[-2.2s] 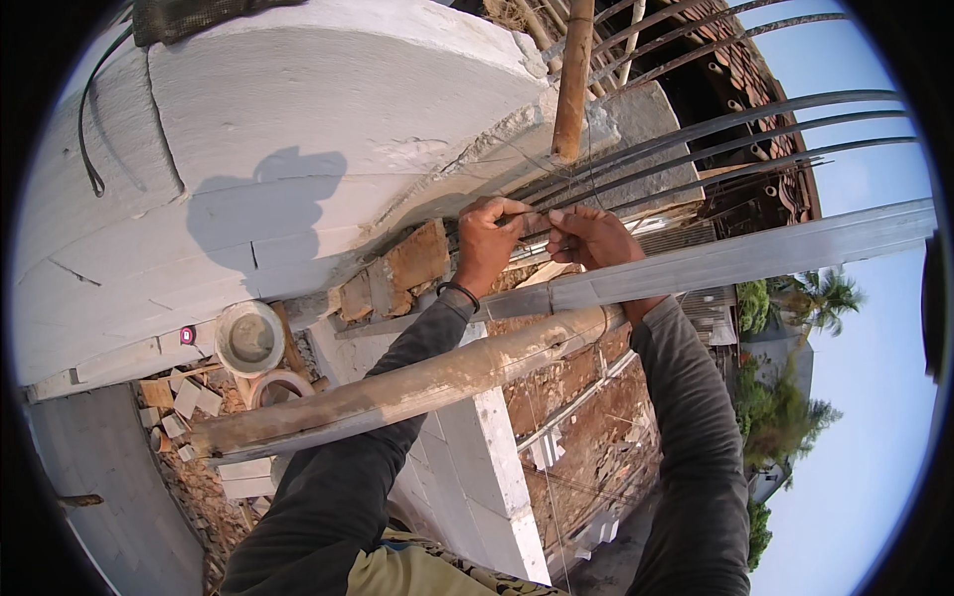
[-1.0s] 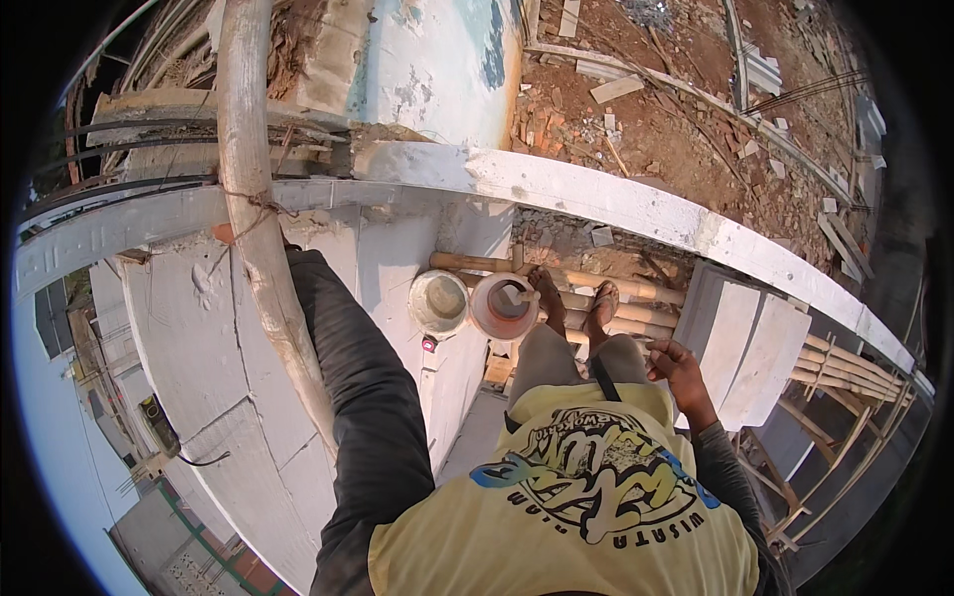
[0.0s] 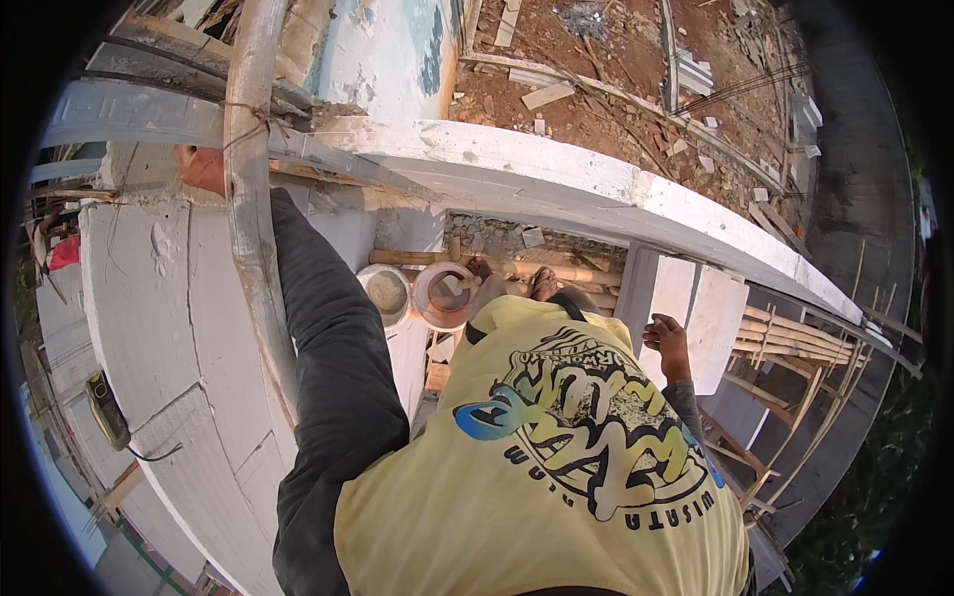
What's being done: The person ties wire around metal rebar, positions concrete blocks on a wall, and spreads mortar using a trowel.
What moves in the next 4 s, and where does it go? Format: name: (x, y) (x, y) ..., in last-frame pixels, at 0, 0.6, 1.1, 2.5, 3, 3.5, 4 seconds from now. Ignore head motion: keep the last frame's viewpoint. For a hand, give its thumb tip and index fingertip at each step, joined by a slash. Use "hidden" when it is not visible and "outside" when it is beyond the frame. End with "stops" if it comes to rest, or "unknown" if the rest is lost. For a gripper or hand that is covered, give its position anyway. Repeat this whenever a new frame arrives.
left hand: (222, 119)/(221, 115) (222, 169)/(223, 162) (462, 375)/(459, 370) (480, 375)/(479, 375) (486, 365)/(489, 362) (458, 326)/(459, 329) (464, 261)/(465, 264)
right hand: (657, 320)/(652, 316) (648, 341)/(643, 339) (637, 292)/(631, 292) (729, 209)/(731, 207) (718, 208)/(719, 206) (767, 193)/(773, 192) (809, 264)/(804, 254)

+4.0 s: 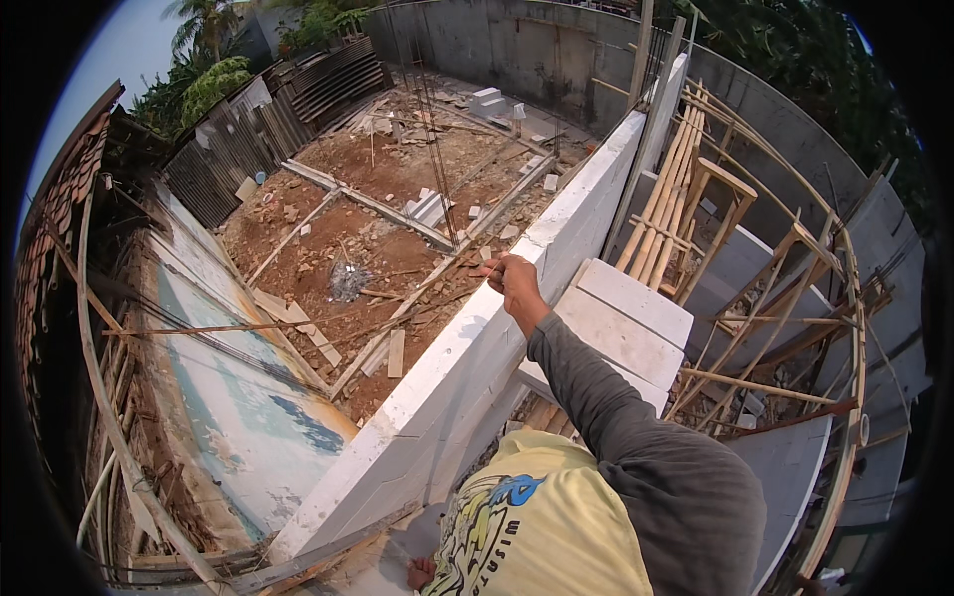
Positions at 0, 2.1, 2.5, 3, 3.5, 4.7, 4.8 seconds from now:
pointed steel trowel with wooden handle: (470, 545) (470, 545) (470, 545) (466, 545) (456, 549) (311, 529) (301, 553)
left hand: (421, 541)/(424, 541) (543, 570)/(550, 563) (537, 524)/(545, 520) (527, 513)/(524, 526) (529, 516)/(527, 528) (538, 583)/(543, 583) (531, 587)/(536, 588)
right hand: (503, 253)/(496, 255) (475, 467)/(478, 464) (453, 489)/(456, 487) (472, 535)/(463, 531) (477, 533)/(461, 531) (324, 547)/(337, 549) (315, 559)/(327, 561)

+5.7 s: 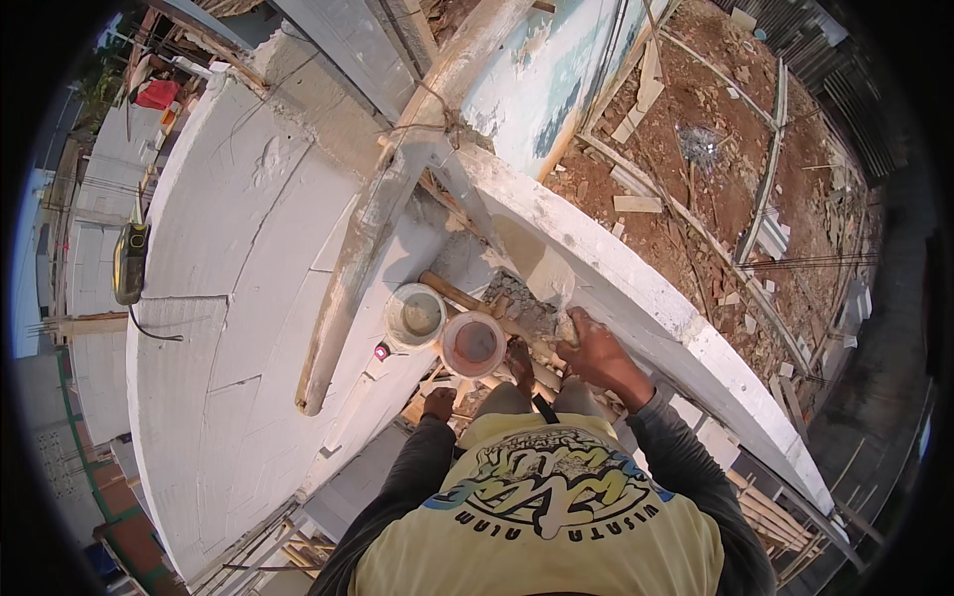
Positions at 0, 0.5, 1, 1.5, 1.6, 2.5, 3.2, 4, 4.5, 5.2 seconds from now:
pointed steel trowel with wooden handle: (558, 298) (596, 173) (515, 169) (511, 153) (514, 150) (515, 142) (528, 150) (522, 158) (517, 159) (525, 151)
left hand: (452, 389)/(451, 391) (351, 395)/(362, 379) (424, 486)/(431, 488) (414, 448)/(414, 447) (419, 446)/(418, 444) (414, 445)/(413, 443) (409, 450)/(408, 450) (420, 440)/(421, 440) (444, 453)/(445, 453) (440, 448)/(442, 448)
right hand: (559, 345)/(576, 319) (631, 193)/(635, 180) (531, 167)/(547, 170) (534, 166)/(547, 171) (535, 163)/(549, 167) (533, 165)/(531, 165) (552, 170)/(549, 168) (532, 167)/(552, 175) (527, 162)/(545, 175) (547, 161)/(568, 168)

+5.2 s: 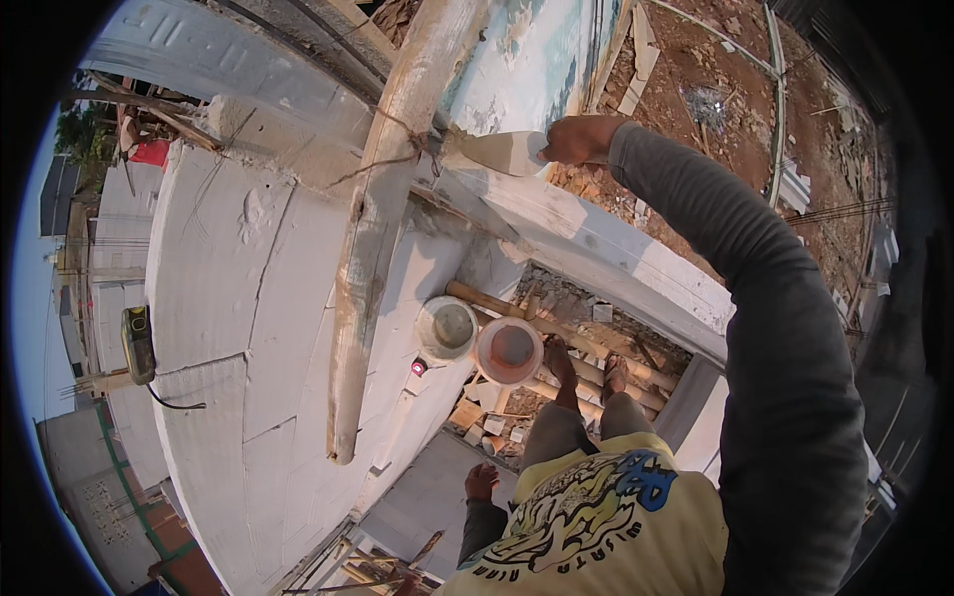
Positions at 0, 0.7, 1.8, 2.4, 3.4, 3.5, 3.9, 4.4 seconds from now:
pointed steel trowel with wooden handle: (519, 153) (499, 157) (879, 404) (697, 345) (680, 315) (707, 315) (697, 308) (699, 302)
left hand: (485, 465)/(487, 463) (486, 457)/(485, 456) (483, 400)/(483, 406) (515, 317)/(516, 315) (484, 320)/(489, 319) (483, 327)/(488, 328) (478, 360)/(480, 364) (487, 352)/(491, 353)
right hand: (548, 157)/(573, 161) (531, 168)/(551, 180) (857, 413)/(846, 415) (710, 374)/(707, 378) (685, 354)/(691, 352) (695, 350)/(701, 351) (699, 348)/(707, 348) (706, 346)/(712, 346)

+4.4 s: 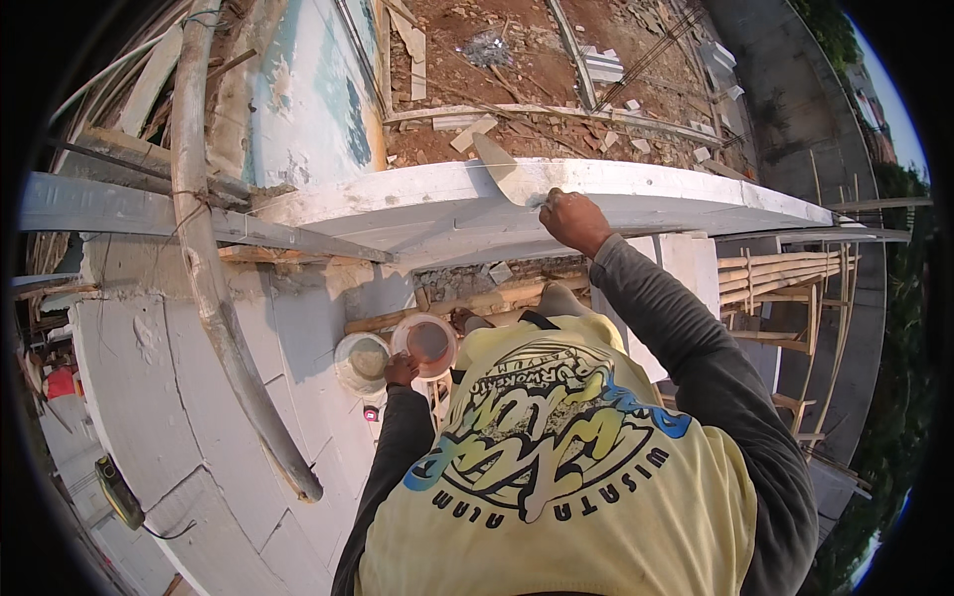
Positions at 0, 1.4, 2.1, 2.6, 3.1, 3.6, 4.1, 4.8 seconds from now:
pointed steel trowel with wooden handle: (517, 183) (596, 174) (599, 174) (506, 199) (570, 192) (587, 165) (567, 181) (663, 195)
left hand: (400, 354)/(404, 353) (397, 369)/(397, 370) (402, 359)/(403, 361) (385, 325)/(387, 325) (398, 335)/(400, 334) (387, 349)/(395, 355) (378, 335)/(388, 339) (396, 306)/(400, 305)
right hand: (548, 211)/(557, 208) (590, 197)/(590, 209) (578, 201)/(581, 213) (508, 234)/(518, 239) (562, 222)/(570, 224) (575, 205)/(584, 204) (559, 223)/(563, 226) (663, 216)/(663, 225)

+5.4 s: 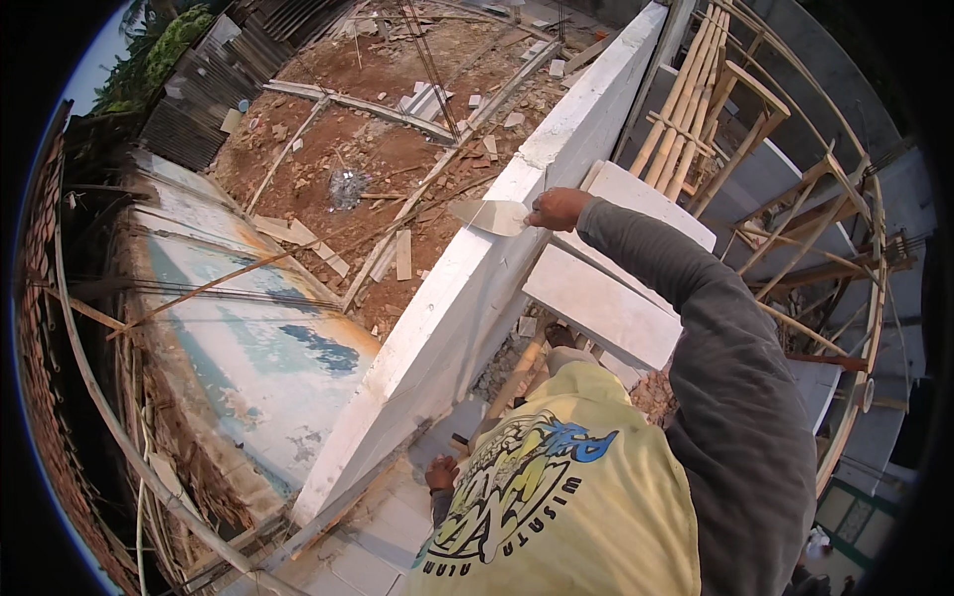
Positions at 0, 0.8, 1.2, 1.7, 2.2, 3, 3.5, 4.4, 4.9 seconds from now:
pointed steel trowel with wooden handle: (504, 219) (544, 163) (586, 109) (551, 118) (548, 146) (537, 178) (570, 154) (490, 255) (570, 124)
left hand: (442, 455)/(444, 460) (449, 439)/(455, 444) (456, 449)/(459, 454) (460, 437)/(462, 439) (468, 449)/(470, 447) (468, 439)/(471, 442) (436, 447)/(445, 444) (462, 458)/(466, 457) (458, 448)/(460, 448)
right hand: (531, 218)/(545, 215) (559, 172)/(580, 182) (592, 132)/(601, 142) (572, 141)/(574, 138) (579, 159)/(578, 153) (565, 199)/(567, 195) (588, 183)/(590, 181) (515, 261)/(525, 255) (592, 141)/(599, 143)

